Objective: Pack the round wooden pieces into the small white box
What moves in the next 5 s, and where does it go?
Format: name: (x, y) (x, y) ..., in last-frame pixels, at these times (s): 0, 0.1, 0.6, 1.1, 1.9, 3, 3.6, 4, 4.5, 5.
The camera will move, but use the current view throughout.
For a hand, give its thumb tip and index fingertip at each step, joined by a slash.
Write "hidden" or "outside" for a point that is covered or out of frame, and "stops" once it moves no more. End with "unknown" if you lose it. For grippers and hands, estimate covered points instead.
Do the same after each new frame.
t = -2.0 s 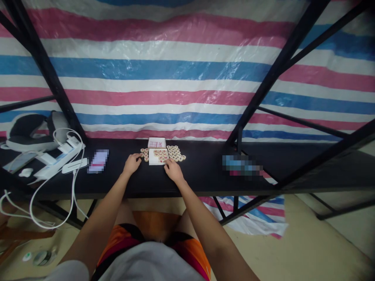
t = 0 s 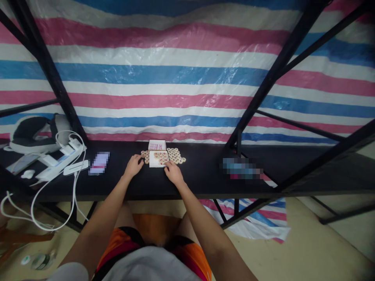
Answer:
round wooden chess piece: hidden hidden hidden hidden hidden hidden hidden (155, 153) (140, 159) (142, 159)
left hand: (143, 161)/(145, 156) (145, 162)/(147, 159) (145, 163)/(148, 159) (145, 164)/(148, 159) (145, 164)/(148, 159) (144, 159)/(145, 157) (157, 157)/(157, 157) (157, 155)/(155, 155) (141, 160)/(141, 160) (141, 161)/(143, 158)

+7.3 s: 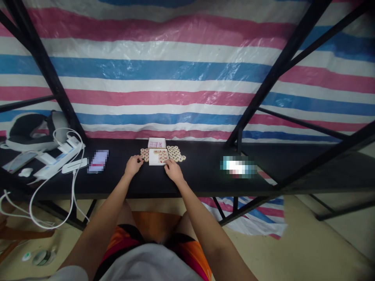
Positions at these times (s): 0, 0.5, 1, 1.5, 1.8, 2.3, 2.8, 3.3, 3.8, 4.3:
round wooden chess piece: hidden hidden hidden hidden hidden hidden hidden (152, 149) (137, 152) (139, 160)
left hand: (143, 161)/(142, 162) (142, 161)/(142, 162) (142, 161)/(142, 162) (142, 161)/(142, 162) (142, 161)/(142, 163) (148, 161)/(149, 160) (154, 154)/(155, 153) (156, 152)/(154, 152) (140, 151)/(138, 151) (140, 162)/(140, 161)

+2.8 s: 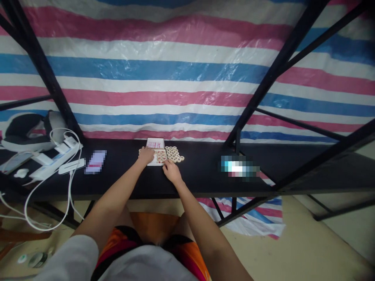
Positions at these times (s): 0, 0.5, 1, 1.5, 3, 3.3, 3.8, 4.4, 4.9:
round wooden chess piece: hidden (150, 150) (135, 153) (137, 161) stops
left hand: (153, 155)/(153, 154) (154, 153)/(152, 153) (138, 151)/(136, 152) (138, 163)/(138, 162) (159, 161)/(157, 160) (159, 163)/(158, 160) unknown

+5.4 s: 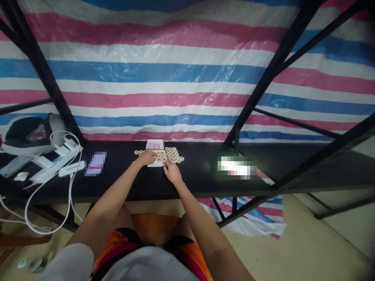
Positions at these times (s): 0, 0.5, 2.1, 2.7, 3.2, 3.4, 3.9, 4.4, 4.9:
round wooden chess piece: hidden (158, 158) (135, 156) stops
round wooden chess piece: hidden hidden hidden hidden hidden (156, 153) (128, 158) (135, 158) (136, 157)
left hand: (154, 159)/(156, 157) (159, 162)/(159, 158) (137, 155)/(137, 154) (155, 154)/(158, 154) (157, 156)/(156, 156) (156, 156)/(156, 157) (131, 158)/(129, 158) (135, 159)/(136, 159) (137, 159)/(138, 158)

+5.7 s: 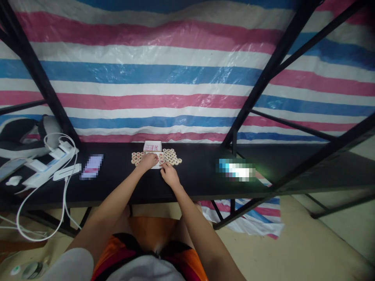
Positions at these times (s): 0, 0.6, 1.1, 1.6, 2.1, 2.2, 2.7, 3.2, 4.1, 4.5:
round wooden chess piece: (157, 158) (129, 165) (129, 166) (131, 165) (133, 165) (133, 165) (133, 165) (133, 165) (133, 165) hidden
round wooden chess piece: hidden hidden hidden hidden (160, 160) (159, 160) (137, 149) (128, 155) stops
left hand: (158, 160)/(157, 159) (131, 166)/(130, 165) (133, 166)/(134, 165) (144, 165)/(146, 164) (159, 164)/(159, 162) (159, 164)/(158, 162) (138, 150)/(138, 149) (128, 156)/(129, 155) (130, 156)/(131, 154) (150, 156)/(153, 152)

